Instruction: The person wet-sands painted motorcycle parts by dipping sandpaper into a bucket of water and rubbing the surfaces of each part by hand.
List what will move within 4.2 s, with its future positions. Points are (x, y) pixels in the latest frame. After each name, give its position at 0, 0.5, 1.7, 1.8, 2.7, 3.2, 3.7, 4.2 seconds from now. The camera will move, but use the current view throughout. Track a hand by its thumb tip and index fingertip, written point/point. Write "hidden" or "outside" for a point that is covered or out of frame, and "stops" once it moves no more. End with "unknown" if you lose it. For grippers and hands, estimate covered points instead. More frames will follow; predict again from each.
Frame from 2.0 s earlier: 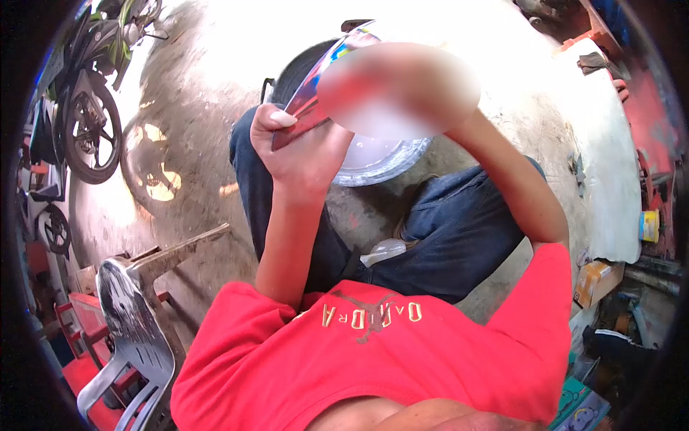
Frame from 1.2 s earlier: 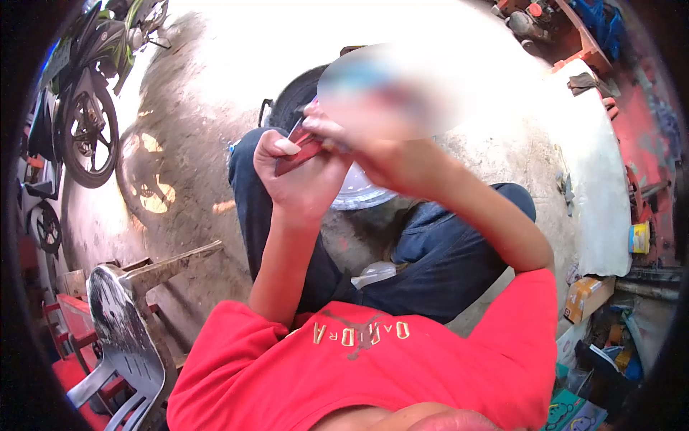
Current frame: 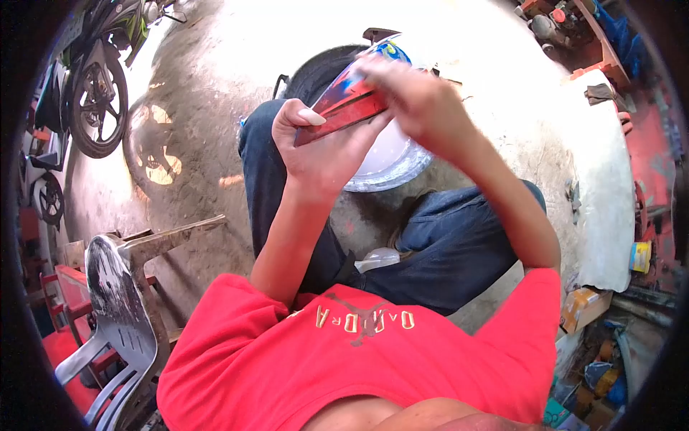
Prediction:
red and white motorcycle fairing with blue-yellow decal: (350, 92) (352, 87) (354, 90) (358, 90) (343, 82) (346, 81) (356, 80) (354, 77)
small black piece of sandpaper: hidden hidden hidden (389, 58) hidden hidden hidden (368, 114)
left hand: (299, 122)/(367, 66) (296, 114)/(362, 64) (298, 118)/(354, 67) (304, 117)/(360, 71) (279, 123)/(347, 64) (282, 116)/(345, 64) (286, 115)/(357, 67) (281, 117)/(352, 64)
right hand: (384, 86)/(362, 63) (388, 84)/(368, 62) (376, 101)/(347, 85) (403, 75)/(382, 58) (389, 102)/(365, 77) (391, 97)/(370, 74) (410, 80)/(393, 57) (387, 116)/(365, 90)

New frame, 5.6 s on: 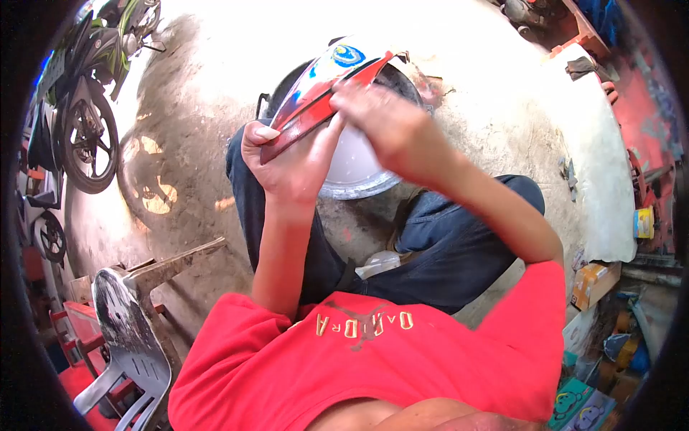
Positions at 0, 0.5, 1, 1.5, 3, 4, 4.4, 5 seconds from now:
red and white motorcycle fairing with blue-yellow decal: (323, 86) (326, 89) (323, 85) (332, 95) (353, 89) (347, 91) (354, 87) (351, 101)
small black piece of sandpaper: (338, 88) (367, 72) (319, 107) hidden (342, 139) (343, 128) (344, 123) (335, 128)
left hand: (263, 135)/(322, 75) (265, 135)/(325, 77) (260, 138)/(318, 77) (275, 133)/(336, 77) (293, 128)/(344, 84) (286, 129)/(344, 79) (289, 131)/(348, 81) (295, 134)/(356, 83)
right hand: (365, 120)/(341, 97) (384, 83)/(364, 62) (354, 130)/(325, 112) (373, 95)/(353, 76) (360, 125)/(332, 109) (369, 113)/(341, 100) (364, 117)/(334, 100) (386, 86)/(364, 63)

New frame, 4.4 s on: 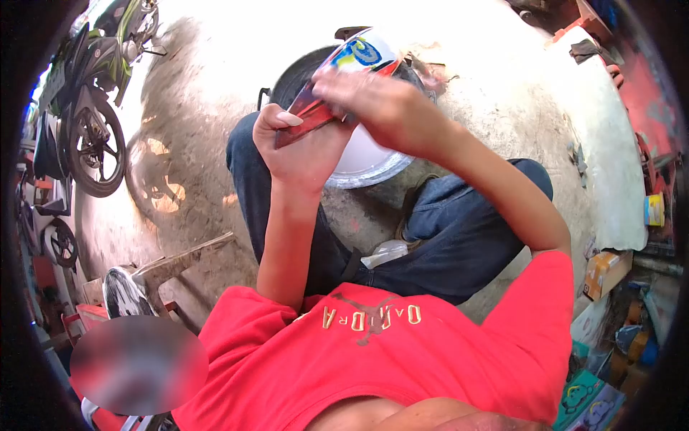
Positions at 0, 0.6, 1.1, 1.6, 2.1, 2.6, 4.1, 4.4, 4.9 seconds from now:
red and white motorcycle fairing with blue-yellow decal: (342, 71) (341, 84) (331, 71) (334, 88) (331, 81) (344, 79) (326, 80) (315, 86) (308, 90)
small black piece of sandpaper: (336, 108) (326, 113) (318, 117) (354, 145) (365, 154) hidden (374, 40) (339, 63) (345, 62)
left hand: (280, 118)/(337, 66) (285, 119)/(346, 68) (286, 116)/(331, 74) (279, 120)/(342, 69) (280, 117)/(342, 70) (282, 115)/(342, 72) (264, 120)/(329, 66) (263, 122)/(329, 68) (261, 124)/(319, 64)
right hand: (356, 100)/(324, 86) (378, 69)/(355, 49) (350, 109)/(313, 98) (406, 101)/(411, 104) (370, 152)/(368, 152) (371, 146)/(375, 138) (382, 43)/(383, 34) (355, 72)/(337, 58) (340, 83)/(305, 63)

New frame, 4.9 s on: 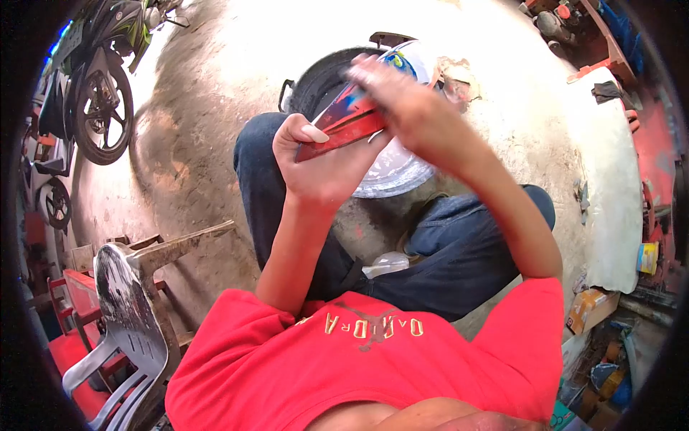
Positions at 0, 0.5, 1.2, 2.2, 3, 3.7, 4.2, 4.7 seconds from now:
red and white motorcycle fairing with blue-yellow decal: (355, 106) (364, 97) (362, 94) (362, 96) (362, 122) (332, 58) (199, 117) (215, 164)
small black piece of sandpaper: (391, 78) (393, 76) hidden (395, 73) (378, 45) (361, 20) hidden hidden
left hand: (298, 134)/(369, 78) (301, 131)/(372, 85) (306, 129)/(375, 80) (299, 135)/(371, 96) (334, 181)/(367, 133) (283, 164)/(288, 90) (181, 167)/(173, 125) (228, 199)/(228, 186)
right hand: (385, 101)/(354, 72) (400, 77)/(390, 54) (410, 77)/(409, 57) (404, 86)/(402, 65) (391, 133)/(376, 102) (350, 16)/(326, 24) (205, 67)/(199, 72) (277, 165)/(272, 159)

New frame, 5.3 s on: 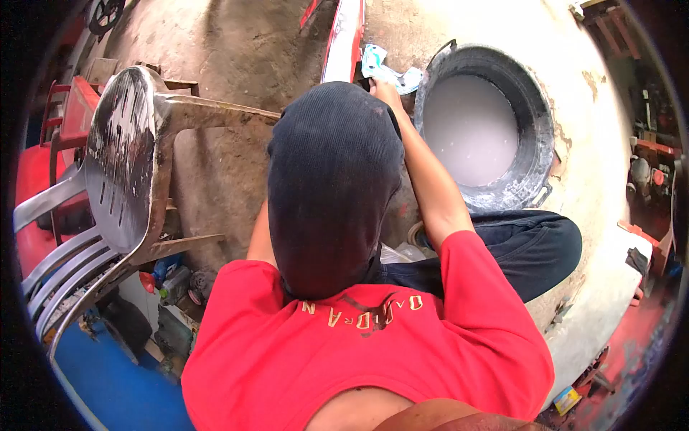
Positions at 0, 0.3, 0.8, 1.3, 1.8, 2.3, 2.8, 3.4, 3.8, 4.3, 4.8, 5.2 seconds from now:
red and white motorcycle fairing with blue-yellow decal: (343, 45) (344, 32) (361, 35) stops
small black piece of sandpaper: hidden (380, 65) (435, 51) (502, 131) (484, 145) (485, 144) (486, 143) (503, 146) (521, 158) (492, 176) (493, 169) (476, 166)
blue and white U-shaped motorcycle cover: (388, 73) hidden hidden hidden (472, 166) (478, 174) (493, 201) (509, 219) (525, 226) (500, 187) (495, 181) (496, 176)
left hand: (301, 108)/(307, 101) (293, 107)/(301, 103) (294, 8)/outside (482, 158)/(485, 114) (441, 129)/(445, 124) (446, 132)/(450, 126) (464, 150)/(472, 149) (479, 159)/(486, 155) (497, 166)/(504, 162) (465, 130)/(475, 122) (458, 128)/(466, 116) (454, 122)/(461, 112)
right hand: (371, 86)/(369, 82) (387, 61)/(385, 63) (449, 49)/(432, 56) (518, 132)/(501, 131) (485, 147)/(483, 146) (487, 138)/(480, 140) (478, 163)/(481, 144) (498, 163)/(499, 148) (518, 164)/(517, 155) (485, 196)/(492, 177) (485, 185)/(493, 172) (473, 193)/(478, 169)

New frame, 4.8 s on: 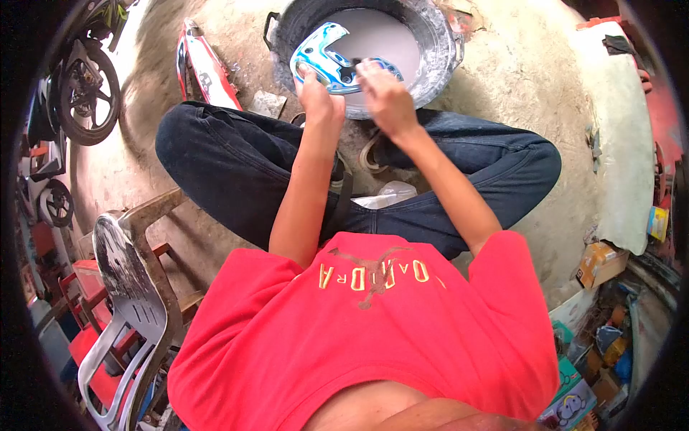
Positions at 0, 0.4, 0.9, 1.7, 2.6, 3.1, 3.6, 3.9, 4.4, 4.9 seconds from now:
small black piece of sandpaper: (356, 65) (332, 76) (371, 51) hidden (388, 46) hidden hidden hidden hidden hidden
blue and white U-shaped motorcycle cover: (334, 71) (330, 67) (328, 70) (331, 69) (348, 65) (353, 68) (349, 67) (346, 69) (344, 77) (346, 77)
left hand: (306, 66)/(307, 52) (298, 65)/(300, 53) (294, 65)/(283, 51) (303, 66)/(306, 53) (340, 62)/(317, 49) (331, 57)/(340, 47) (325, 60)/(333, 52) (319, 61)/(328, 54) (313, 62)/(321, 52) (317, 63)/(319, 53)
right hand: (362, 82)/(361, 66) (354, 96)/(336, 76) (367, 72)/(365, 54) (348, 94)/(341, 73) (392, 64)/(389, 52) (383, 76)/(377, 55) (363, 102)/(349, 80) (363, 108)/(351, 85) (378, 76)/(369, 54) (380, 75)/(378, 55)

